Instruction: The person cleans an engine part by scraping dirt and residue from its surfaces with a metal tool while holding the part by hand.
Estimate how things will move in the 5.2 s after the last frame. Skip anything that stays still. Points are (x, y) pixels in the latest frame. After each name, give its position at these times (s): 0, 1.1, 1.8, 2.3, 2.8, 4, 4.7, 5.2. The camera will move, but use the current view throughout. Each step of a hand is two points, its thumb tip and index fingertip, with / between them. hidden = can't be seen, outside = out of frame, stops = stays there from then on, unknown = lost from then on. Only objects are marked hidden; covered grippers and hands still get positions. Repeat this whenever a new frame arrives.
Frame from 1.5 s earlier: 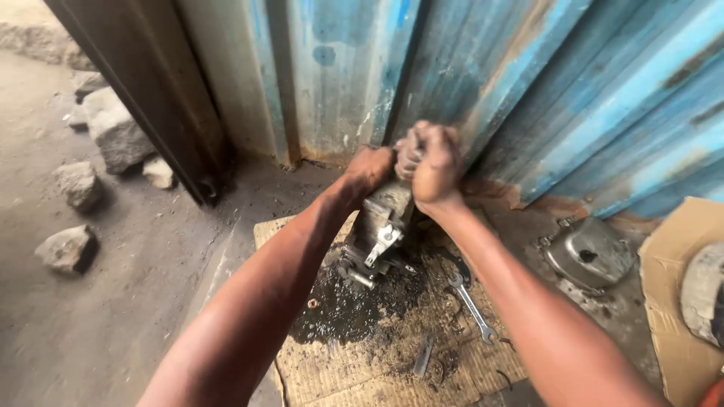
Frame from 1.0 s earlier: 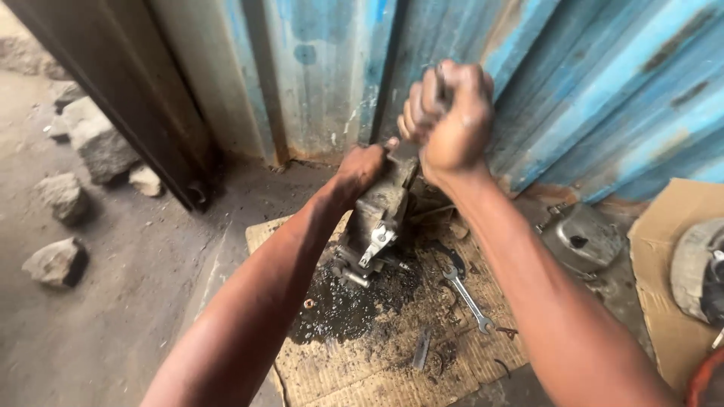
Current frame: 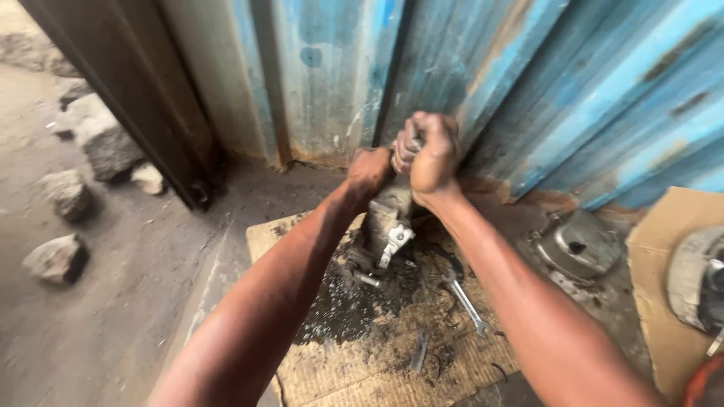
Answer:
greasy metal engine casing: (387, 224) (383, 224) (386, 228) (379, 228) (381, 225) (369, 217) (352, 215) (351, 212)
flat metal scraper blade: (412, 147) (404, 165) (411, 169) (409, 164) (403, 162) (414, 191) (421, 164) (399, 198)
left hand: (390, 166)/(388, 170) (394, 170)/(394, 162) (394, 171)/(391, 170) (379, 163)/(385, 176) (382, 169)/(380, 177) (373, 146)/(366, 160) (332, 147)/(329, 165) (343, 137)/(333, 156)
right hand: (424, 109)/(422, 143) (468, 100)/(438, 140) (441, 98)/(433, 132) (457, 94)/(454, 126) (435, 84)/(427, 112) (484, 136)/(471, 159) (483, 114)/(463, 140) (455, 152)/(440, 170)

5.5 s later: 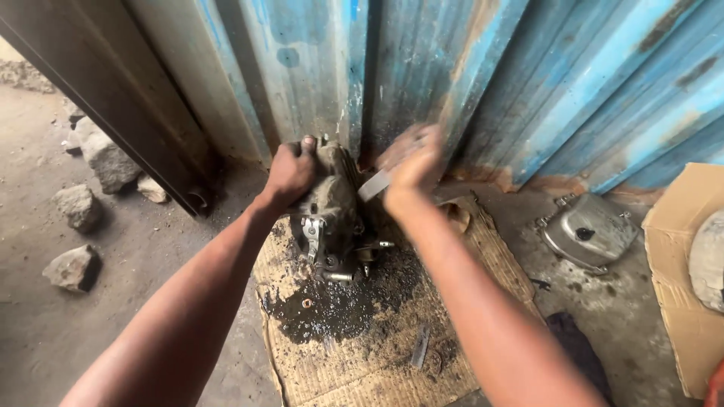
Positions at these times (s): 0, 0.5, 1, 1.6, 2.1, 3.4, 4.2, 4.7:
greasy metal engine casing: (328, 210) (332, 200) (336, 205) (336, 211) (329, 212) (340, 224) (344, 219) (343, 215)
flat metal scraper blade: (378, 183) (411, 194) (394, 189) (397, 190) (388, 174) hidden hidden (384, 132)
left hand: (312, 135)/(315, 164) (336, 131)/(334, 142) (337, 140)/(339, 154) (335, 158)/(327, 169) (327, 147)/(319, 178) (349, 148)/(337, 168) (343, 157)/(333, 174) (343, 151)/(333, 176)
right hand: (408, 132)/(402, 150) (446, 136)/(445, 156) (434, 124)/(431, 143) (440, 129)/(425, 145) (433, 108)/(425, 131) (400, 67)/(389, 106) (439, 81)/(413, 115) (451, 52)/(429, 70)

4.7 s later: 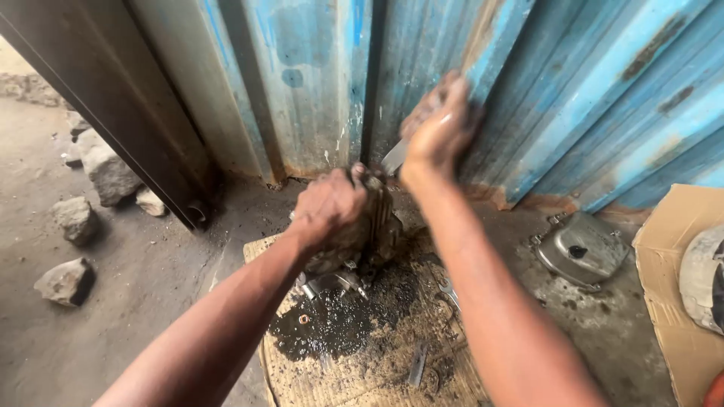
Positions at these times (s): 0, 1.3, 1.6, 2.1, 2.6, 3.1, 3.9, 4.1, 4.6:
greasy metal engine casing: (353, 234) (331, 231) (306, 236) (358, 246) (354, 249) (367, 226) (344, 243) (348, 246) (341, 239)
flat metal scraper blade: (396, 156) (424, 206) (430, 228) (467, 232) (482, 239) (484, 229) (437, 204) (425, 198) (411, 199)
left hand: (355, 172)/(344, 196) (321, 170)/(318, 188) (317, 158)/(294, 163) (389, 185)/(370, 205) (352, 252)/(348, 254) (402, 157)/(372, 201) (307, 177)/(281, 194) (305, 179)/(283, 196) (301, 178)/(281, 194)
right hand: (461, 84)/(440, 100) (468, 146)/(463, 167) (467, 167)/(459, 184) (508, 168)/(503, 185) (528, 179)/(523, 194) (530, 163)/(524, 180) (425, 173)/(421, 186) (477, 154)/(467, 168) (425, 163)/(414, 164)

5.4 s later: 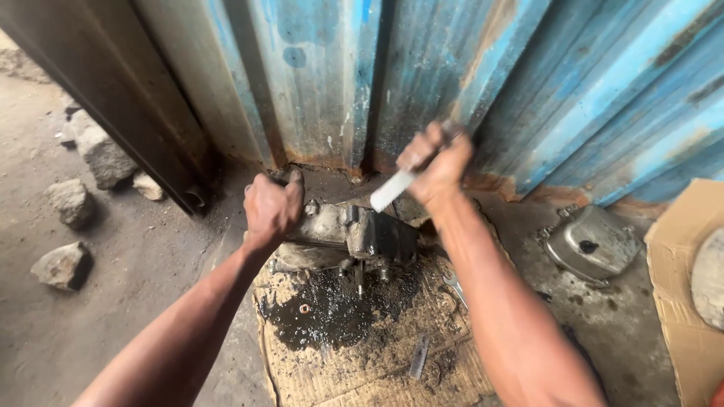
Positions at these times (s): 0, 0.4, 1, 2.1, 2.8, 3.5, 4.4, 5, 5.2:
flat metal scraper blade: (394, 189) (377, 203) (381, 185) (377, 189) (376, 194) (374, 199) (379, 194) (366, 210) (368, 213)
left hand: (296, 169)/(274, 190) (298, 173)/(292, 203) (297, 173)/(288, 203) (307, 168)/(288, 189) (297, 167)/(288, 178) (297, 176)/(279, 188) (295, 182)/(286, 198) (291, 188)/(290, 207) (283, 183)/(274, 199)
right hand: (453, 119)/(447, 142) (405, 115)/(407, 145) (404, 106)/(407, 137) (417, 110)/(415, 144) (380, 131)/(376, 156) (417, 125)/(405, 145) (442, 130)/(425, 147) (401, 135)/(395, 155) (432, 172)/(418, 183)

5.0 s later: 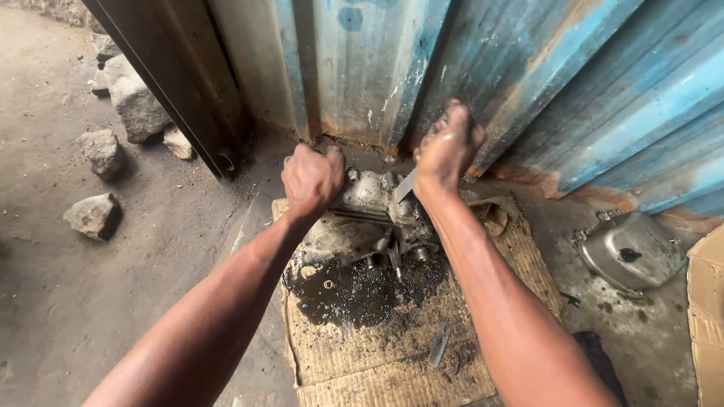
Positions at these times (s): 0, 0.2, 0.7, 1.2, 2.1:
flat metal scraper blade: (406, 185) (406, 189) (396, 161) (386, 174) (418, 166)
left hand: (326, 157)/(323, 176) (319, 151)/(307, 167) (330, 152)/(312, 167) (330, 149)/(318, 169) (325, 151)/(312, 171)
right hand: (453, 108)/(443, 129) (480, 151)/(464, 161) (436, 79)/(422, 89) (408, 77)/(408, 101) (478, 104)/(470, 125)

